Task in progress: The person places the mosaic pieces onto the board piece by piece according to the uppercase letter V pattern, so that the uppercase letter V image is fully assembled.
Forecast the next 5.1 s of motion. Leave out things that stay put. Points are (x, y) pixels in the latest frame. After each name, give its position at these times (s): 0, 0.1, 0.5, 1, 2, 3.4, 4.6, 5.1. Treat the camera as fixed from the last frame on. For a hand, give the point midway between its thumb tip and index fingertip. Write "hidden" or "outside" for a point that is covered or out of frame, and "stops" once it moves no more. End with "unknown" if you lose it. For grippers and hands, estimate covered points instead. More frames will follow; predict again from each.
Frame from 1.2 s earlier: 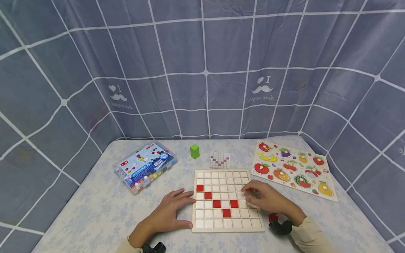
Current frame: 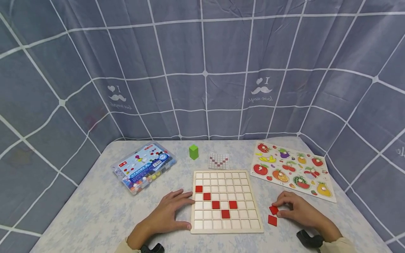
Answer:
red square mosaic tile: (274, 209) (274, 210) (274, 209) (273, 207) (245, 194) (240, 196) stops
right hand: (272, 211) (273, 211) (272, 211) (272, 208) (243, 196) (238, 199) (271, 220) (270, 220)

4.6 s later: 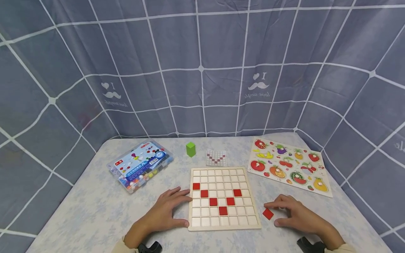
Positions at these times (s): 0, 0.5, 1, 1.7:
red square mosaic tile: (268, 214) (269, 215) (265, 201) (243, 183)
right hand: (268, 216) (268, 216) (263, 203) (243, 184)

